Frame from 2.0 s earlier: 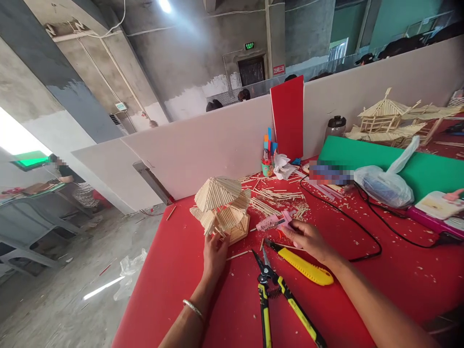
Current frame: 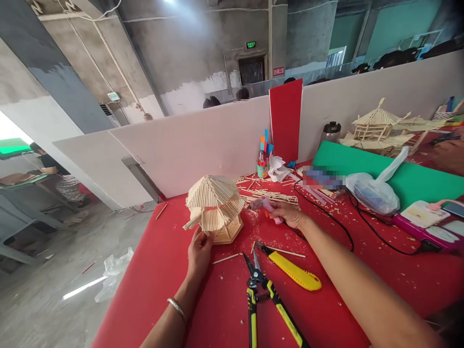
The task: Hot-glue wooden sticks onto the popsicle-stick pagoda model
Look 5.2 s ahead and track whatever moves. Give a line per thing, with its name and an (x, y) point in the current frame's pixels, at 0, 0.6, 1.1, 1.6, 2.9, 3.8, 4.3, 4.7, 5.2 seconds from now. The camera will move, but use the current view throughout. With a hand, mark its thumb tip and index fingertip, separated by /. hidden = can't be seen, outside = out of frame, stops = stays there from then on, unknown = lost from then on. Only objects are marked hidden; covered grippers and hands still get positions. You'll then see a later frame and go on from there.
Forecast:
pink hot glue gun: (266, 205) (286, 195) (287, 195) (290, 219) stops
yellow utility knife: (291, 269) (291, 269) (291, 269) (291, 269) (274, 255) (251, 252) (257, 251) (261, 252) (260, 256)
left hand: (214, 234)/(212, 245) (214, 235)/(212, 244) (214, 234)/(214, 243) (215, 234)/(215, 243) (216, 238)/(218, 238) stops
right hand: (271, 217)/(271, 215) (285, 205)/(282, 201) (286, 209)/(281, 205) (295, 230)/(296, 232) (280, 257)/(282, 260) (253, 246)/(248, 241) (256, 244)/(250, 232) (256, 249)/(249, 237) (262, 262)/(259, 249)

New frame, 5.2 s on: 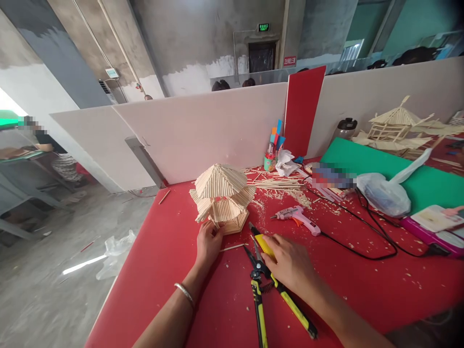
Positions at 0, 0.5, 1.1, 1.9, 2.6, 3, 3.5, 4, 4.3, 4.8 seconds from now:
yellow utility knife: (265, 246) hidden hidden hidden hidden hidden hidden hidden (274, 261) (274, 261)
right hand: (267, 253)/(263, 240) (236, 239)/(234, 220) (235, 246)/(235, 222) (236, 247)/(237, 220) (237, 246)/(238, 220) (237, 246)/(238, 219) (238, 245)/(237, 219) (240, 239)/(237, 222) (249, 225)/(245, 224) (249, 224)/(245, 225)

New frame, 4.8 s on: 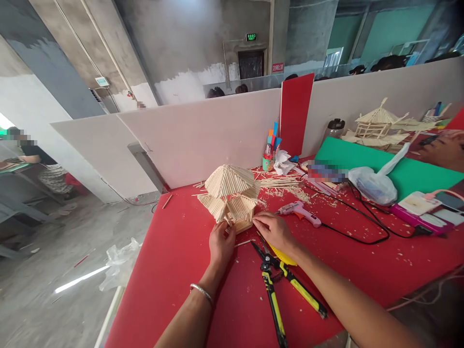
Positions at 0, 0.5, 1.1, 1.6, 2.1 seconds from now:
right hand: (255, 221)/(251, 221) (256, 224)/(252, 223) (249, 219)/(254, 221) (249, 224)/(252, 225) (241, 243)/(239, 246)

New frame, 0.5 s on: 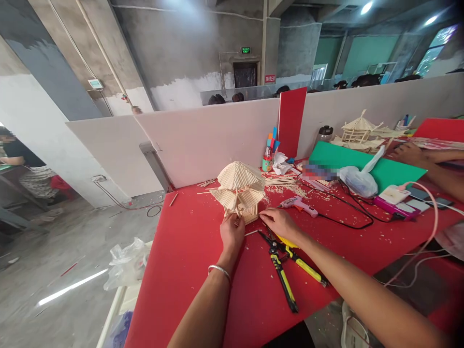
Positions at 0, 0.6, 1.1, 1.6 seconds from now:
right hand: (261, 215)/(257, 216) (253, 212)/(258, 213) (254, 215)/(256, 217) (248, 232)/(246, 235)

